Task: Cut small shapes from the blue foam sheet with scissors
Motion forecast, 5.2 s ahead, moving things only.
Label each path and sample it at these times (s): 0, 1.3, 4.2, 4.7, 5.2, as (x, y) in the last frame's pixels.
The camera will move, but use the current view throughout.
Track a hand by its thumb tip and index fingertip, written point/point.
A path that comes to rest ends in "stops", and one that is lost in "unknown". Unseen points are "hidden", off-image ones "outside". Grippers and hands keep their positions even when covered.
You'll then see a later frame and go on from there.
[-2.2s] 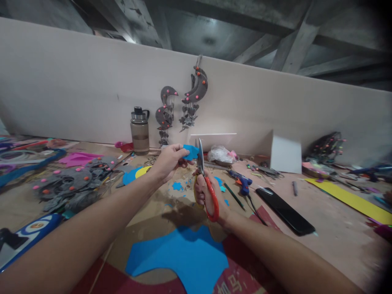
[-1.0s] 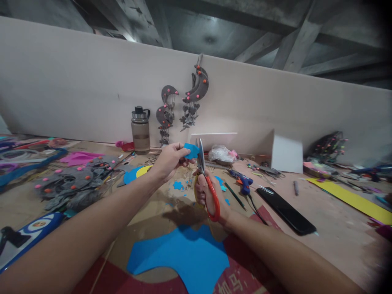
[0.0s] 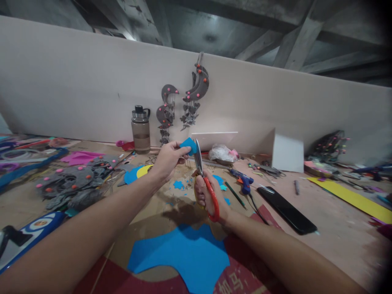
small blue foam piece: (189, 146) (191, 149) (192, 150) (193, 150) (196, 151)
left hand: (194, 148)/(187, 149) (195, 150)/(190, 151) (195, 149)/(190, 153) (196, 150)/(190, 153) (198, 154)/(193, 157)

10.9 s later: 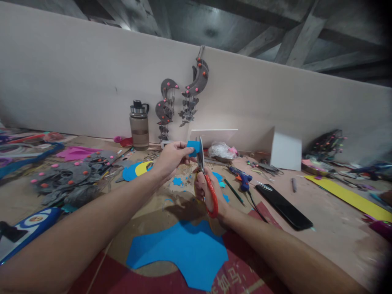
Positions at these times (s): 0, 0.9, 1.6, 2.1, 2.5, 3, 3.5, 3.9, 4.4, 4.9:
left hand: (196, 150)/(191, 150) (195, 149)/(189, 146) (194, 148)/(187, 145) (191, 149)/(187, 145) (191, 147)/(186, 146) (190, 145)/(186, 147) (190, 147)/(185, 149) (192, 149)/(189, 150) (193, 150)/(188, 150) (197, 154)/(189, 154)

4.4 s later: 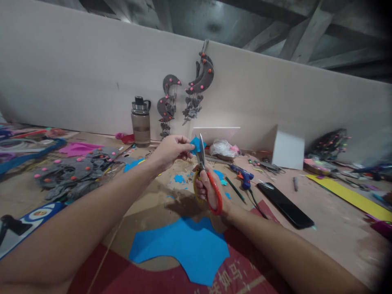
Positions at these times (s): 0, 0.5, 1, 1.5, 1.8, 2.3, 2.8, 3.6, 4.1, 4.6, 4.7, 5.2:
left hand: (195, 147)/(191, 148) (200, 152)/(192, 151) (198, 147)/(192, 150) (196, 148)/(192, 149) (198, 149)/(193, 151) (200, 152)/(193, 154) (199, 152)/(193, 155) (197, 150)/(191, 152) (197, 150)/(192, 150) (198, 149)/(191, 151) stops

